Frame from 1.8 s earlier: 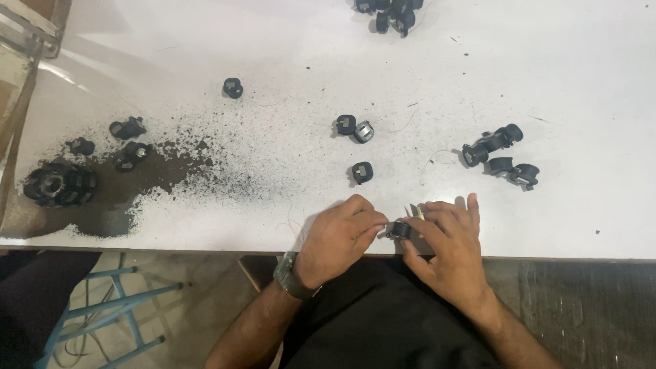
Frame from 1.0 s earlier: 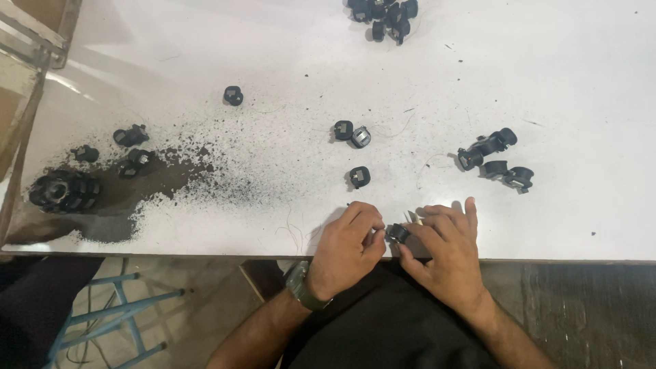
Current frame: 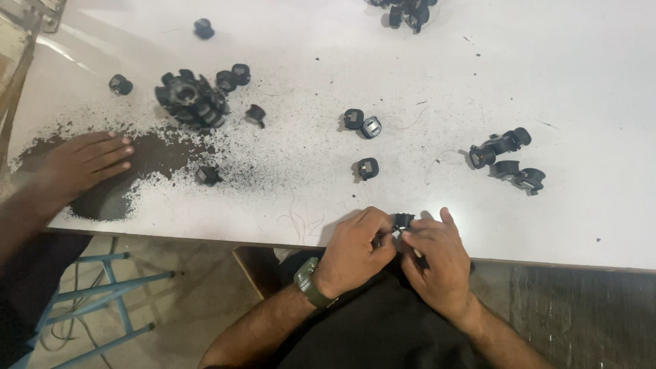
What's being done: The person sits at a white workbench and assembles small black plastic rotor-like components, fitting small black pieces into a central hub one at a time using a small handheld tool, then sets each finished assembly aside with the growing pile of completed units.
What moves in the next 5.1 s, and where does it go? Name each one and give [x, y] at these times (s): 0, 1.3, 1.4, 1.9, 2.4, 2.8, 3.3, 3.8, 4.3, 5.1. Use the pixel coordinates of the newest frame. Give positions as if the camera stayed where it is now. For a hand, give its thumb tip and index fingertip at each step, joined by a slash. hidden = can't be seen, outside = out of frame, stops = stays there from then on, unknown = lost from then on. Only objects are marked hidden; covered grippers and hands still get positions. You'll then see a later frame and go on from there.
small black coil bobbin: [403, 221] [466, 167] stops
small black coil bobbin: [367, 168] [401, 227] [400, 228] [400, 227] [400, 229] [397, 228] [397, 228] [399, 229] stops
small thread snips: [412, 248] [420, 216] [425, 213] [414, 254] [412, 258] [407, 260] [403, 248] [415, 214] stops
right hand: [407, 245]/[410, 233] [403, 245]/[414, 223] [406, 245]/[415, 225] [406, 252]/[410, 243] [404, 254]/[410, 246] [403, 256]/[407, 252] [409, 251]/[402, 244] [400, 242]/[408, 221] stops

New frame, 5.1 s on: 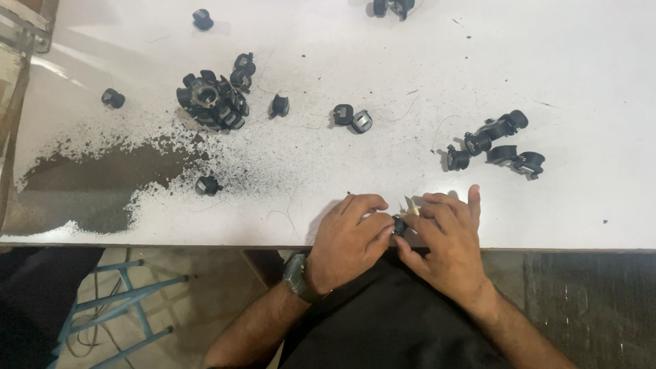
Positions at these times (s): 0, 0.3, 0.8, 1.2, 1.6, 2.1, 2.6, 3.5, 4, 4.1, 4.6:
small black coil bobbin: [398, 225] [395, 224] [400, 225] [401, 224] [447, 180] [486, 169] stops
black coil bobbin with silver face: [361, 121] [361, 121] [361, 121] [361, 121] [361, 121] [361, 121] [367, 198] [396, 218] [400, 222] stops
small thread snips: [413, 208] [414, 207] [416, 248] [417, 250] [454, 197] [345, 289] [450, 202] [409, 203] [426, 212] [425, 226] [418, 248]
left hand: [390, 232]/[390, 223] [378, 230]/[375, 225] [389, 233]/[381, 230] [389, 233]/[383, 229] [367, 253]/[364, 252] [358, 154]/[354, 107] [357, 206]/[367, 185] [379, 236]/[389, 214] [385, 237]/[385, 227] stops
right hand: [400, 239]/[406, 217] [402, 237]/[407, 216] [407, 243]/[411, 235] [407, 244]/[411, 237] [448, 205]/[448, 193] [353, 282]/[346, 276] [447, 220]/[438, 213] [399, 235]/[408, 213] [410, 240]/[420, 223] [416, 242]/[419, 234] [409, 244]/[415, 235]

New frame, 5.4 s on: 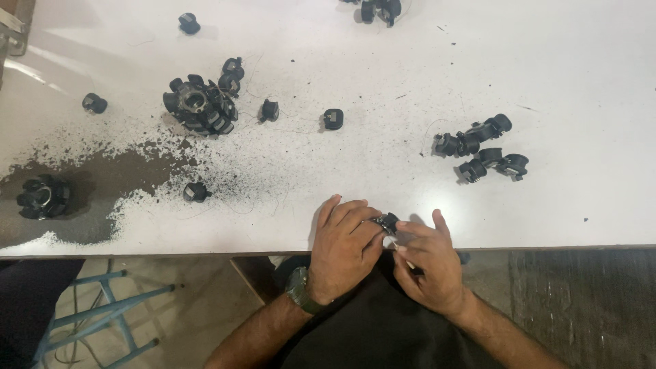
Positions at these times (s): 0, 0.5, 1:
small thread snips: [404, 253] [406, 231] [408, 209]
left hand: [380, 235]/[379, 229] [377, 238]/[379, 231] [374, 235]/[377, 211]
right hand: [398, 252]/[402, 247] [394, 248]/[393, 241] [396, 238]/[400, 214]

